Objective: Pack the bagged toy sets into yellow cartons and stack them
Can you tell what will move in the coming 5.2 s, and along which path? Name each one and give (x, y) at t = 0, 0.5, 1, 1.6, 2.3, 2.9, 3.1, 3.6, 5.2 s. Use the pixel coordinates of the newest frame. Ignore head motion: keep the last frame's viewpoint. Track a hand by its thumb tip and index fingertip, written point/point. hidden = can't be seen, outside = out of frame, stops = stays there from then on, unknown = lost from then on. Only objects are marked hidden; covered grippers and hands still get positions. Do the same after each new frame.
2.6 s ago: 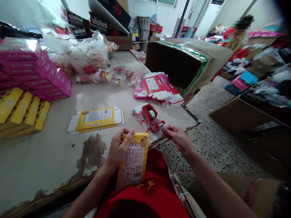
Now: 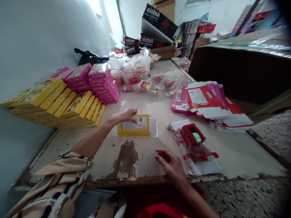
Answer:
yellow toy carton: (134, 125) (139, 150) (141, 160) (138, 160) (147, 148) (142, 158) (146, 173) (147, 183) (154, 175)
left hand: (137, 124)/(136, 118) (146, 148)/(143, 147) (147, 157)/(148, 147) (149, 153)/(148, 146) (145, 131)/(144, 133) (125, 140)/(126, 123) (127, 143)/(136, 137) (134, 150)/(134, 141) (156, 151)/(151, 147)
right hand: (156, 154)/(156, 151) (148, 155)/(150, 148) (147, 166)/(147, 159) unknown

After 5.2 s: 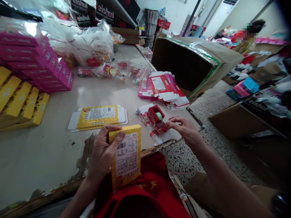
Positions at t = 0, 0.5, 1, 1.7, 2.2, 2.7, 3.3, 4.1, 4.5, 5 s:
yellow toy carton: (126, 156) (137, 158) (143, 159) (105, 154) (70, 127) (67, 119) (70, 130) (73, 133) (79, 139) (84, 131)
clear bag of toy food with red fries card: hidden hidden hidden (84, 51) (109, 69) (108, 81) (103, 136) (119, 121) (121, 123) (120, 125)
left hand: (126, 134)/(120, 132) (144, 131)/(139, 132) (156, 130)/(153, 135) (82, 163)/(81, 133) (40, 140)/(38, 139) (86, 125)/(67, 104) (81, 143)/(71, 111) (77, 147)/(80, 116) (86, 153)/(87, 122) (95, 140)/(93, 115)
right hand: (166, 123)/(168, 125) (169, 132)/(170, 137) (164, 139)/(167, 142) (117, 123)/(122, 117) (114, 74)/(115, 68) unknown

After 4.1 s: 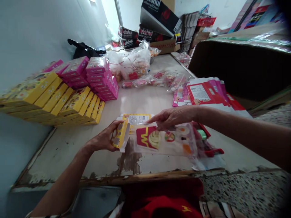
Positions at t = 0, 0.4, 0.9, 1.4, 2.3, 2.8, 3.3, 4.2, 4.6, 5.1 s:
yellow toy carton: (118, 135) (122, 142) (125, 135) (122, 141) (129, 147) (143, 153) (141, 159) (141, 163) (140, 167) (141, 167)
clear bag of toy food with red fries card: (164, 139) (166, 143) (162, 141) (149, 150) (126, 140) (127, 145) (130, 152) hidden hidden hidden
left hand: (120, 148)/(124, 122) (126, 155)/(130, 128) (133, 145)/(134, 123) (132, 147)/(135, 130) (134, 150)/(134, 133) (133, 145)/(129, 137) (136, 155)/(119, 143) (132, 153)/(129, 152) (132, 157)/(130, 153) (136, 156)/(128, 151)
right hand: (158, 133)/(145, 129) (155, 134)/(148, 133) (151, 134)/(141, 128) (143, 136)/(139, 127) (152, 133)/(153, 119) (152, 137)/(149, 130) (156, 148)/(151, 146) (150, 152)/(142, 147) (144, 155)/(141, 150) (159, 166)/(153, 142)

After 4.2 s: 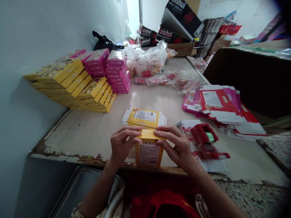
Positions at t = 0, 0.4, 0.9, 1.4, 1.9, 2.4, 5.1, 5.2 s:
yellow toy carton: (149, 149) (149, 151) (150, 151) (169, 171) (178, 177) (181, 179) (89, 83) (89, 83)
clear bag with pink toy set: hidden hidden hidden hidden hidden hidden (154, 84) (159, 94)
left hand: (143, 138)/(140, 136) (144, 140)/(142, 137) (147, 141)/(140, 136) (172, 148)/(171, 148) (184, 156)/(182, 154) (196, 153)/(190, 155) (110, 78)/(107, 80) (129, 97)/(130, 93)
right hand: (160, 140)/(154, 134) (155, 140)/(153, 136) (167, 153)/(167, 130) (220, 148)/(215, 151) (236, 168)/(233, 175) (233, 168)/(235, 176) (158, 86)/(161, 85) (162, 95)/(165, 94)

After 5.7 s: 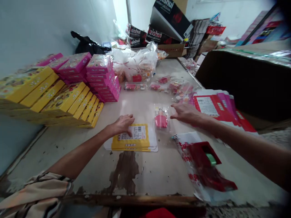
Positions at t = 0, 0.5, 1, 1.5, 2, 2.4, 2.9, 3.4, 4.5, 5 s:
yellow toy carton: (131, 136) (130, 158) (149, 180) (150, 192) (151, 170) (146, 169) (153, 195) (147, 206) (151, 212) (156, 199)
left hand: (132, 135)/(132, 126) (139, 152)/(134, 152) (145, 182)/(149, 175) (149, 189)/(153, 186) (160, 163)/(151, 166) (155, 157)/(146, 158) (142, 181)/(140, 162) (129, 167)/(137, 164) (148, 188)/(143, 170) (150, 157)/(141, 157)
right hand: (170, 119)/(170, 113) (146, 155)/(156, 145) (154, 195)/(150, 184) (161, 209)/(150, 199) (159, 176)/(153, 169) (155, 167)/(153, 158) (157, 169)/(159, 143) (152, 162)/(145, 161) (154, 178)/(152, 167) (236, 182)/(229, 181)

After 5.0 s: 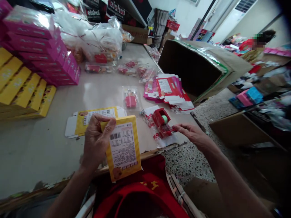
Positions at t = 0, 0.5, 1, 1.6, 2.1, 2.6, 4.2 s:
yellow toy carton: (123, 148) (135, 156) (144, 160) (146, 164) (65, 153) (68, 146) hidden
left hand: (115, 120)/(108, 123) (136, 133)/(131, 133) (154, 131)/(149, 132) (164, 148)/(157, 135) (82, 163)/(63, 134) (56, 153)/(55, 143) unknown
right hand: (176, 126)/(174, 129) (181, 133)/(181, 137) (179, 137)/(180, 139) (160, 141)/(152, 135) (134, 109)/(136, 106) (121, 106)/(123, 92) (91, 145)/(99, 140)

